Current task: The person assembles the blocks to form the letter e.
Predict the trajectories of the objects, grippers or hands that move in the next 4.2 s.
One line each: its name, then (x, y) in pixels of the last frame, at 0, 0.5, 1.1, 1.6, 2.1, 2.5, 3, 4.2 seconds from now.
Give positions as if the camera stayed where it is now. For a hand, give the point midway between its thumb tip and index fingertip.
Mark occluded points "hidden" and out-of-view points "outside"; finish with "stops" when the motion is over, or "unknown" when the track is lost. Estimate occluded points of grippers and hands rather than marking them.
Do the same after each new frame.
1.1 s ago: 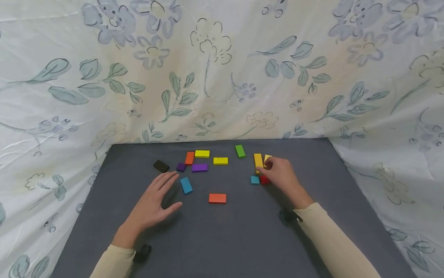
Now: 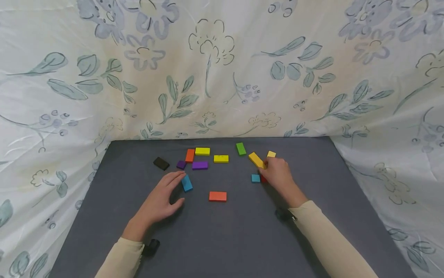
long yellow-orange block: hidden (257, 163) (256, 163) (255, 171) (251, 187) (246, 196) (246, 197) (242, 193)

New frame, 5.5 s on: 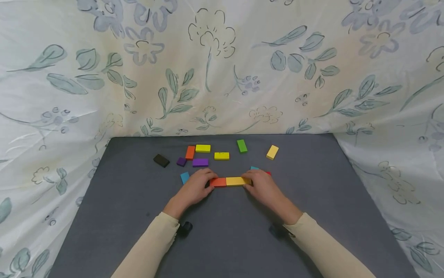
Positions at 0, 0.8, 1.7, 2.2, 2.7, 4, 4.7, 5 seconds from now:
small dark purple square block: (181, 161) (181, 161) (181, 161) (181, 162) (182, 162) (189, 167) (196, 175) (201, 177)
left hand: (218, 184) (218, 183) (184, 160) (183, 162) (183, 162) (190, 169) (199, 176) (202, 179)
right hand: (244, 183) (244, 183) (234, 187) (227, 191) stops

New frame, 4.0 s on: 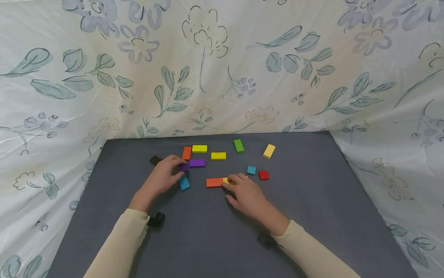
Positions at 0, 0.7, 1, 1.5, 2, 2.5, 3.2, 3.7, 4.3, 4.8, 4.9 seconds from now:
small dark purple square block: (185, 168) (192, 175) (196, 178) (200, 181) (202, 183) (202, 183) (202, 184) (202, 184) (202, 185) hidden hidden
left hand: (186, 170) (194, 177) (198, 180) (202, 184) (204, 185) (204, 186) (204, 186) (205, 186) (205, 186) (212, 184) (216, 186)
right hand: (226, 191) (226, 192) (226, 192) (225, 192) (225, 192) (225, 192) (225, 192) (225, 192) (225, 191) (244, 178) (248, 174)

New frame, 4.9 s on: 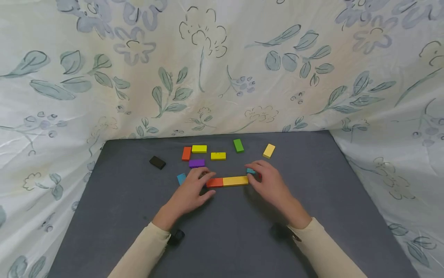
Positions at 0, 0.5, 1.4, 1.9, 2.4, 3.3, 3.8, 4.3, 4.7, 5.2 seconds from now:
left hand: (216, 184) (230, 192) unknown
right hand: (248, 172) (260, 163) (276, 151) (280, 146) (278, 148) (273, 151) stops

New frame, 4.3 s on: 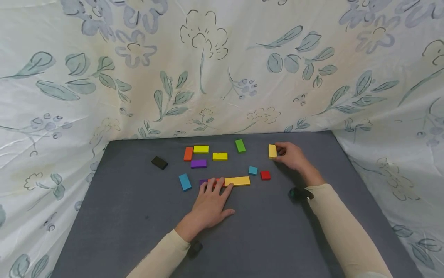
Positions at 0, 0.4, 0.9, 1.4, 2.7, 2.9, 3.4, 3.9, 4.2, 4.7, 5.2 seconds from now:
short pale yellow block: (273, 151) (274, 152) (271, 153) (265, 155) (251, 160) (250, 161) (244, 163) (242, 166) (244, 166) stops
right hand: (277, 152) (278, 152) (275, 153) (270, 155) (255, 161) (253, 162) (248, 164) (246, 165) (248, 166) stops

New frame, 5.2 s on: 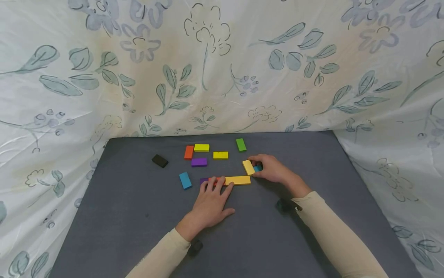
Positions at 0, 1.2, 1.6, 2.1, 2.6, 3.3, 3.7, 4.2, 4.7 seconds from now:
right hand: (251, 168) (251, 168) (251, 169) (252, 169) (253, 169) (259, 167) (261, 168) (259, 158) (253, 146)

